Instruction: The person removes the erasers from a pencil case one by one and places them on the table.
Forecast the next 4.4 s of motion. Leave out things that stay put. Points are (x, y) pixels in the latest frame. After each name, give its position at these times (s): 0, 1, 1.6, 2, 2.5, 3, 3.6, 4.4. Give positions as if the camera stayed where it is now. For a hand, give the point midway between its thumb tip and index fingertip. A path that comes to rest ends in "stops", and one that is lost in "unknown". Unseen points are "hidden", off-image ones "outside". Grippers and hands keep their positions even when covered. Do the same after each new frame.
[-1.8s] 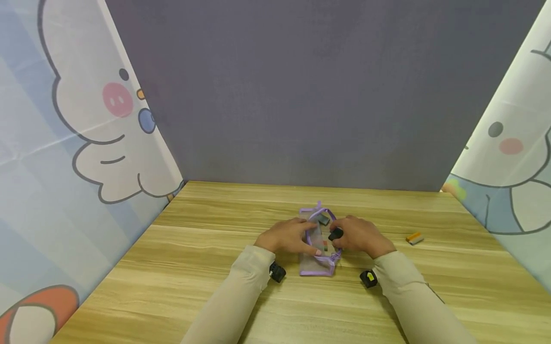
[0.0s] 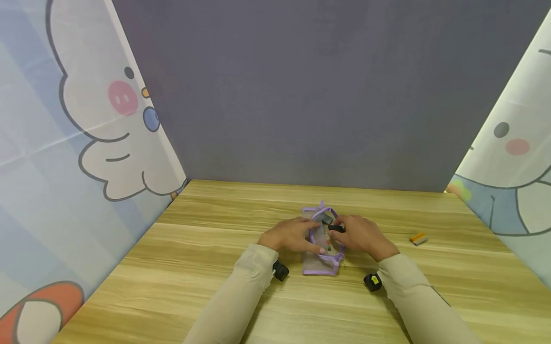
black eraser: (337, 228) (341, 226) (346, 225) (350, 224) (355, 224) (365, 225) (374, 226) (385, 226)
right hand: (333, 232) (338, 230) (341, 230) (348, 229) (353, 230) (362, 230) (372, 231) (384, 233)

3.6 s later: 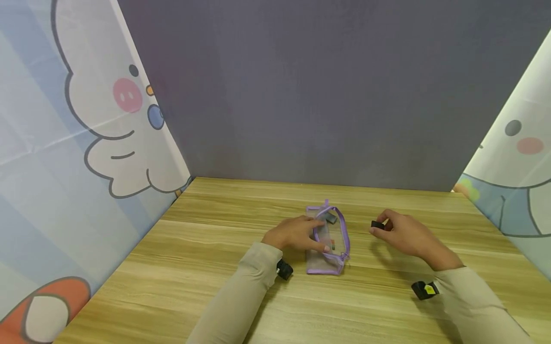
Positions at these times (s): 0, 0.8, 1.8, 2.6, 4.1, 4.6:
black eraser: (379, 226) (390, 226) (401, 231) (408, 239) (412, 249) (414, 248)
right hand: (376, 230) (389, 233) (403, 238) (414, 247) (418, 250) (417, 242)

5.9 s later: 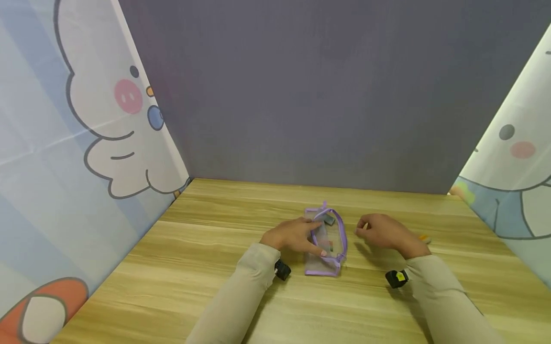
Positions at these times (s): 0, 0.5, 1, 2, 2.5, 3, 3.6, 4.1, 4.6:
right hand: (359, 235) (348, 234) (338, 233) (329, 239) (329, 244) (329, 246) stops

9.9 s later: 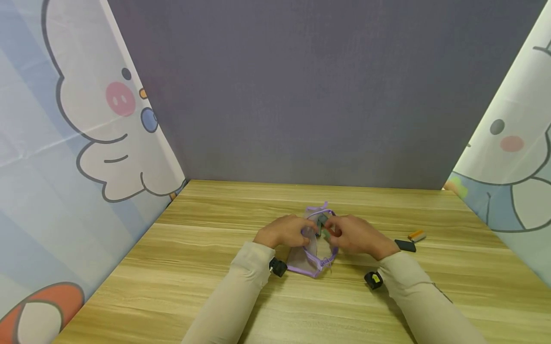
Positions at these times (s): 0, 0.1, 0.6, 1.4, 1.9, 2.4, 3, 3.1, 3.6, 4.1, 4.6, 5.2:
green and orange eraser: (326, 234) (328, 233) (331, 228) (339, 223) (344, 223) (350, 222) (356, 222) (357, 222) (360, 221) (363, 221) (367, 221) (374, 221)
right hand: (329, 238) (330, 237) (332, 231) (342, 227) (348, 226) (354, 227) (360, 225) (360, 226) (363, 225) (367, 224) (371, 225) (378, 225)

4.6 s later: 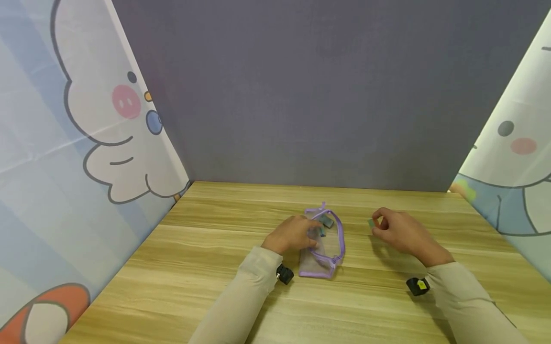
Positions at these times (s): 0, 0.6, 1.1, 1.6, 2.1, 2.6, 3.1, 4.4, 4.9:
green and orange eraser: (372, 224) (379, 224) (381, 223) (385, 225) (390, 226) (394, 233) (401, 238) (422, 246) (431, 251)
right hand: (375, 228) (383, 228) (384, 227) (389, 229) (394, 229) (398, 232) (404, 234) (427, 241) (437, 246)

